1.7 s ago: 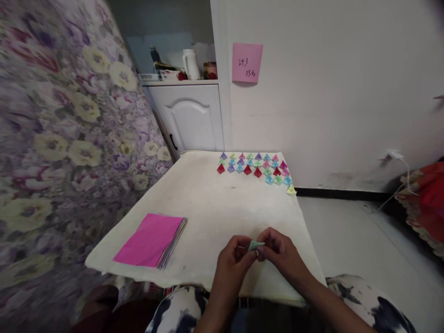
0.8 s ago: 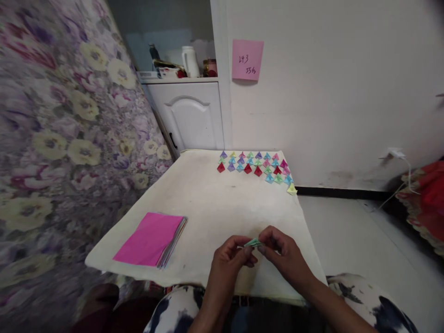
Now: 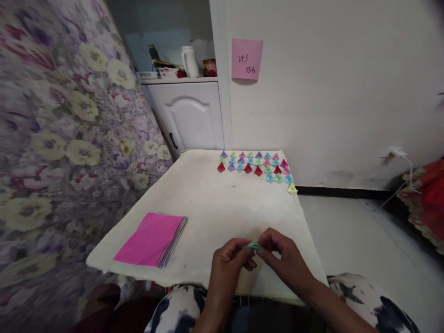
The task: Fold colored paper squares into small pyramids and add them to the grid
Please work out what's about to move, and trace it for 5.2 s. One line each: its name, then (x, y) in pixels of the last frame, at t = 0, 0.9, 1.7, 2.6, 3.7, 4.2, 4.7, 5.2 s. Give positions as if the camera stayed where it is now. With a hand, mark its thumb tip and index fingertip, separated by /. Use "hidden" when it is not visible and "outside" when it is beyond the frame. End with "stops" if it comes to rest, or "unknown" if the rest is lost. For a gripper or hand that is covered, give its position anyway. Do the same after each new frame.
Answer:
left hand: (254, 247)/(255, 245) (253, 247)/(254, 244) (247, 251)/(251, 248) (245, 252)/(250, 250) (247, 245)/(245, 245) (245, 245)/(246, 245) (243, 249)/(246, 249) (236, 239)/(245, 237)
right hand: (258, 249)/(261, 252) (261, 249)/(260, 253) (258, 250)/(257, 255) (257, 253)/(252, 253) (259, 251)/(256, 255) (257, 252)/(255, 257) (257, 254)/(254, 260) (258, 247)/(260, 248)

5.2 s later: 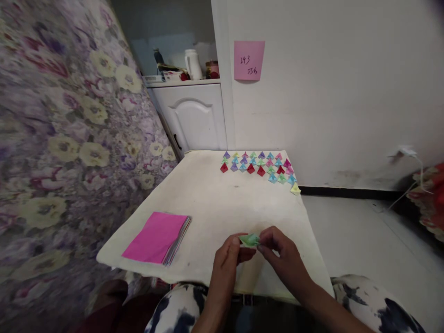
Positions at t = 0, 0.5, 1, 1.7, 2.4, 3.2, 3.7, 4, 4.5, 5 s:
green folded paper pyramid: (250, 240) (253, 243) (254, 249) (253, 250) (256, 249) (257, 251) (255, 253) (253, 256) stops
left hand: (239, 238)/(248, 236) (247, 246)/(255, 243) (246, 252)/(253, 253) (249, 253)/(258, 254) (247, 252)/(254, 256) (250, 254)/(257, 257) (251, 255)/(258, 258) (247, 254)/(254, 254) (245, 255)/(254, 255) (239, 252)/(246, 248)
right hand: (260, 246)/(263, 247) (261, 248)/(263, 249) (259, 250)/(257, 249) (260, 251)/(254, 252) (268, 243)/(262, 242) (265, 249)/(261, 254) (261, 251)/(260, 256) stops

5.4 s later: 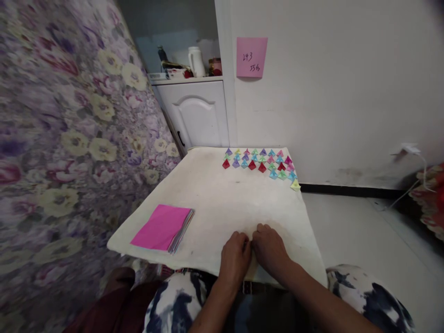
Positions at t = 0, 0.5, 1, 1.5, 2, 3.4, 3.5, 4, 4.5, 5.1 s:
green folded paper pyramid: (251, 244) (252, 242) (254, 239) (260, 242) (258, 242) (259, 242) (258, 243) (264, 232) (268, 233) (266, 229)
right hand: (256, 241)/(256, 245) (257, 239)/(257, 244) (261, 239)/(262, 239) (272, 233)/(267, 234) (266, 237)/(265, 238) (271, 232)/(269, 234) (266, 236)/(265, 237) (269, 228)/(270, 230) (273, 225)/(268, 230) (269, 228)/(269, 234)

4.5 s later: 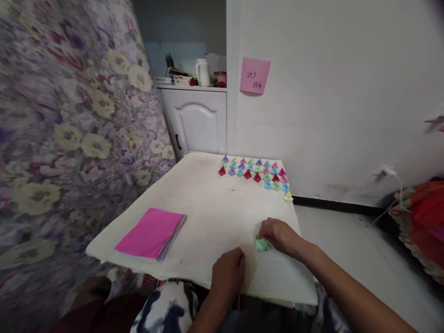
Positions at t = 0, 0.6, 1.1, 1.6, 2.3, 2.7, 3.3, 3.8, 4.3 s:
left hand: (242, 257)/(243, 263) (241, 257)/(243, 263) (241, 257)/(243, 264) (242, 258)/(243, 264) (245, 256)/(251, 255) (255, 252)/(263, 244) (258, 246)/(263, 244) (252, 251)/(257, 243) (251, 250)/(255, 246)

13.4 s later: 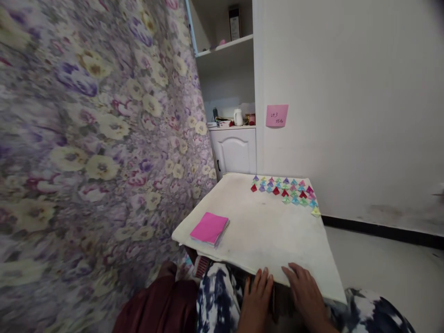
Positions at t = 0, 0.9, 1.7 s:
left hand: (262, 306)/(272, 277) outside outside
right hand: (295, 283)/(283, 269) (297, 304)/(285, 281) (298, 303)/(285, 283)

